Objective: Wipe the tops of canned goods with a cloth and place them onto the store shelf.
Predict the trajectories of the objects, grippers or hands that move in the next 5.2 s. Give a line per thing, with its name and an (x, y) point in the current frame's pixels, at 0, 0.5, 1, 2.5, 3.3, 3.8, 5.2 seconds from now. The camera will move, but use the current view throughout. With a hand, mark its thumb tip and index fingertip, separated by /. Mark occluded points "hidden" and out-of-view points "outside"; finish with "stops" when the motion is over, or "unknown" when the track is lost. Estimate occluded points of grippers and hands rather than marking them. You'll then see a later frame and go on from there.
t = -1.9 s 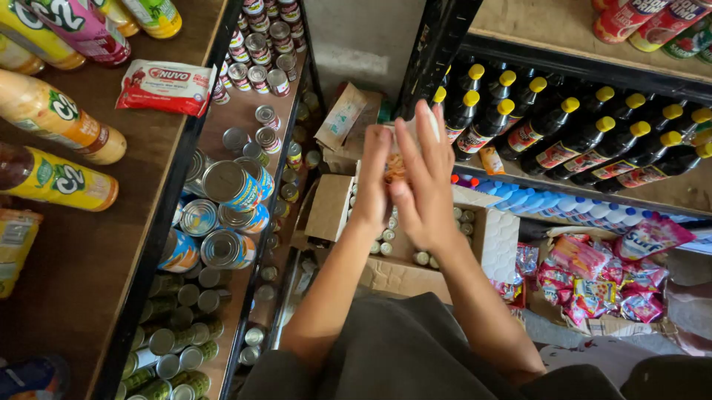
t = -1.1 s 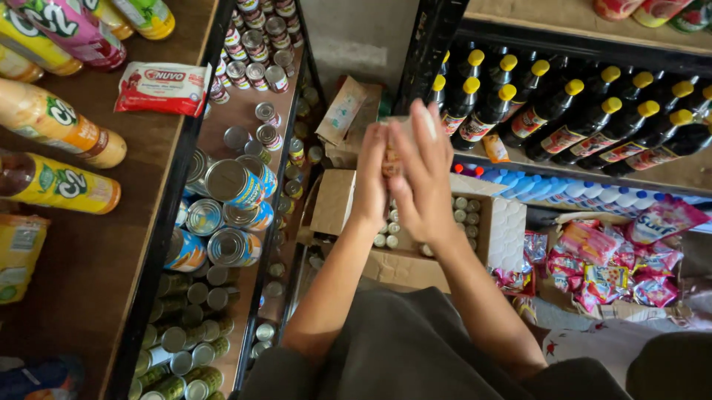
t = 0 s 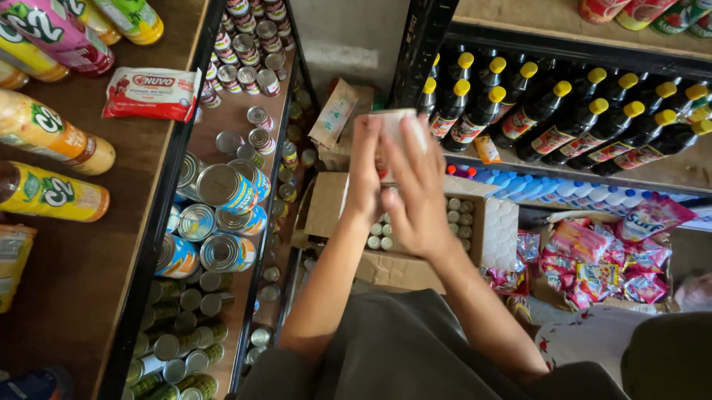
small white-labelled pull-tab can: (390, 140) (391, 135) (389, 133) (396, 149) (393, 136) (402, 140) (411, 150)
white wiping cloth: (414, 134) (406, 147) (406, 158) (416, 143) (408, 165) (417, 156) (441, 142)
left hand: (380, 125)/(393, 129) (373, 122)/(388, 118) (376, 121)/(387, 122) (387, 135)/(403, 125) (377, 124)/(390, 128) (391, 132)/(406, 128) (405, 133)/(419, 124)
right hand: (389, 197)/(384, 140) (381, 209)/(376, 154) (382, 222)/(377, 165) (389, 202)/(382, 145) (381, 224)/(377, 170) (389, 218)/(388, 161) (408, 202)/(405, 144)

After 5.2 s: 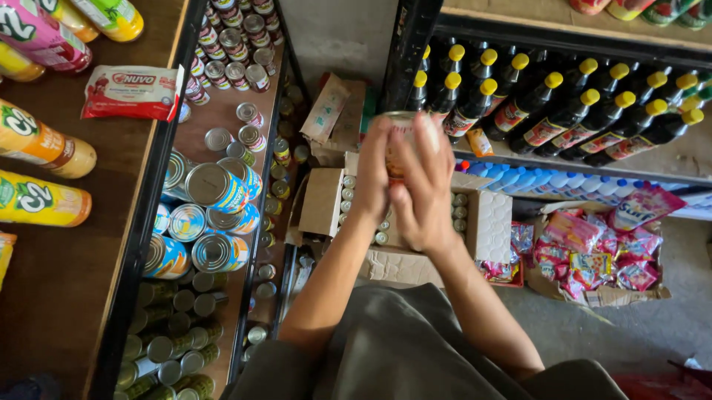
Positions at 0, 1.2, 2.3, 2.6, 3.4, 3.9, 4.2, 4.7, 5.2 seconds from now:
small white-labelled pull-tab can: (399, 142) (439, 170) (455, 177) (454, 175) (458, 175) (457, 173) (457, 169) (459, 164) (460, 163)
white wiping cloth: (428, 133) (495, 151) (493, 199) (470, 197) (507, 198) (492, 204) (489, 196) (474, 184) (478, 189)
left hand: (394, 125)/(409, 115) (468, 205)/(456, 141) (461, 182)/(473, 157) (457, 189)/(471, 157) (466, 183)/(478, 152) (455, 172)/(470, 149) (456, 167)/(469, 146) (465, 166)/(473, 142) (471, 171)/(475, 143)
right hand: (396, 194)/(393, 135) (497, 156)/(507, 121) (469, 174)/(466, 171) (456, 187)/(452, 184) (484, 185)/(491, 178) (471, 189)/(473, 181) (473, 183)/(475, 173) (458, 172)/(461, 164) (462, 178)/(464, 173)

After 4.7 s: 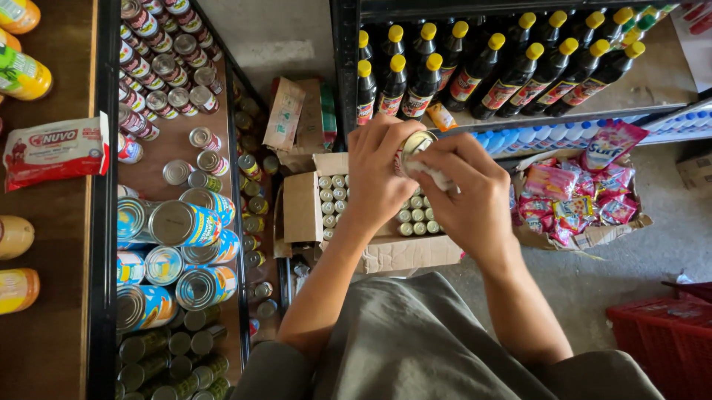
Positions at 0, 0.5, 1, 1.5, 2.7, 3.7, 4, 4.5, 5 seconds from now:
white wiping cloth: (432, 174) (437, 179) (458, 159) (453, 164) (449, 158) (445, 182) (447, 182) (433, 193) (473, 154)
right hand: (414, 165)/(414, 158) (419, 170)/(420, 165) (444, 146)/(444, 139) (437, 149)/(436, 142) (441, 141)/(435, 139) (439, 169)/(431, 166) (433, 166)/(423, 164) (425, 177)/(412, 180) (466, 150)/(473, 145)

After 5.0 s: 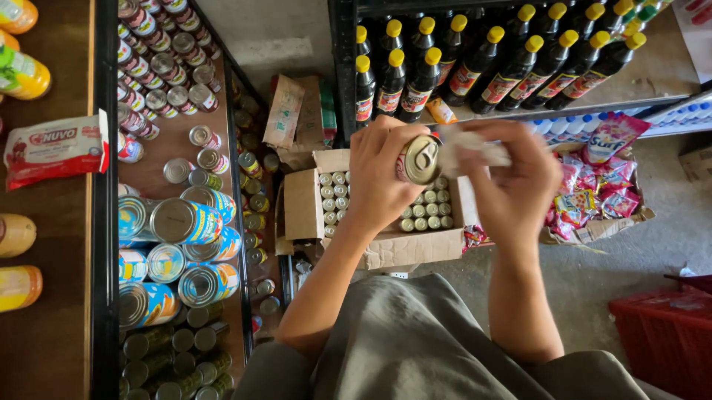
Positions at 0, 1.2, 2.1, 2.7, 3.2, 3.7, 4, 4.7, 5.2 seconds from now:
small white-labelled pull-tab can: (418, 159) (407, 152) (411, 155) (407, 152) (405, 152) (410, 155) (410, 155) (406, 157) (403, 154)
white wiping cloth: (472, 150) (449, 148) (440, 176) (421, 178) (414, 179) (415, 172) (411, 171) (437, 153) (433, 168)
left hand: (430, 157)/(426, 133) (416, 159)/(413, 128) (418, 160)/(419, 131) (414, 159)/(415, 129) (420, 165)/(412, 126) (414, 165)/(417, 132) (414, 161)/(417, 134) (424, 161)/(413, 131) (423, 157)/(408, 128)
right hand: (465, 146)/(472, 141) (456, 167)/(436, 152) (423, 167)/(415, 148) (426, 179)/(404, 169) (425, 187)/(401, 178) (429, 199)/(406, 186) (430, 192)/(413, 191) (458, 174)/(431, 155) (447, 178)/(416, 161)

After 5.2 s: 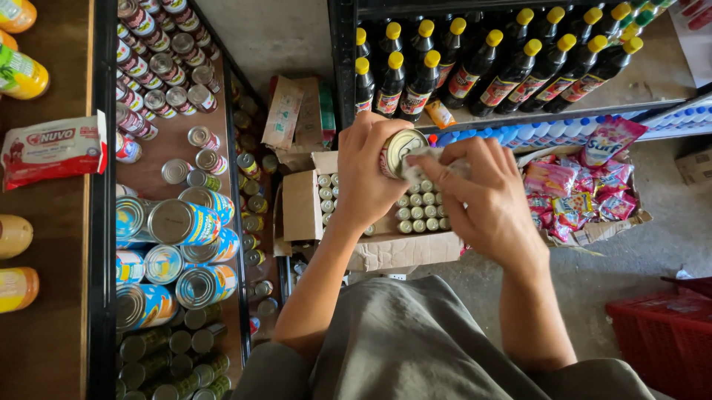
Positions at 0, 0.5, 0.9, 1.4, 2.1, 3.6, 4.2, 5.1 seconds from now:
small white-labelled pull-tab can: (404, 154) (405, 154) (385, 141) (384, 142) (386, 146) (374, 141) (367, 143) (343, 147)
white wiping cloth: (434, 169) (432, 160) (451, 146) (410, 158) (400, 166) (377, 174) (374, 175) (350, 170)
left hand: (424, 158)/(410, 128) (417, 158)/(412, 129) (365, 116)/(394, 121) (366, 122)/(390, 125) (366, 127)/(395, 130) (350, 122)/(383, 125) (341, 124)/(378, 127) (321, 132)/(357, 129)
right hand: (448, 179)/(417, 161) (446, 173)/(415, 161) (453, 161)/(459, 160) (416, 173)/(412, 164) (409, 166)/(397, 159) (389, 178)/(377, 171) (391, 175)/(375, 173) (362, 168)/(344, 167)

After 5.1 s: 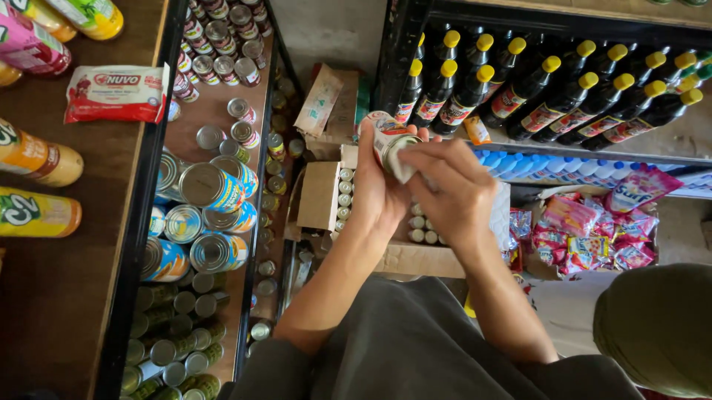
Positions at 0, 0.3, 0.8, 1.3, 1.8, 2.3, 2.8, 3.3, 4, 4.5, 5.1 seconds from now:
small white-labelled pull-tab can: (389, 141) (384, 141) (377, 143) (390, 142) (389, 140) (391, 141) (391, 141) (386, 147) (388, 141) (390, 142) (402, 172)
white wiping cloth: (400, 162) (391, 165) (400, 164) (387, 177) (404, 170) (399, 175) (399, 171) (410, 166) (394, 164) (394, 192) (412, 145)
left hand: (373, 122)/(406, 126) (364, 124)/(401, 128) (358, 123)/(393, 125) (370, 124)/(408, 130) (369, 120)/(405, 127) (375, 119)/(409, 126) (377, 123)/(405, 127) (366, 128)/(401, 130) (374, 129)/(409, 136) (375, 121)/(401, 130) (389, 134)/(415, 126)
right hand: (412, 162)/(397, 157) (405, 163)/(390, 158) (410, 166)/(397, 158) (399, 172)/(382, 171) (421, 165)/(403, 164) (416, 175)/(399, 172) (413, 167)/(399, 166) (425, 166)/(411, 162) (413, 159)/(395, 158) (417, 192)/(395, 193) (392, 220)/(385, 165)

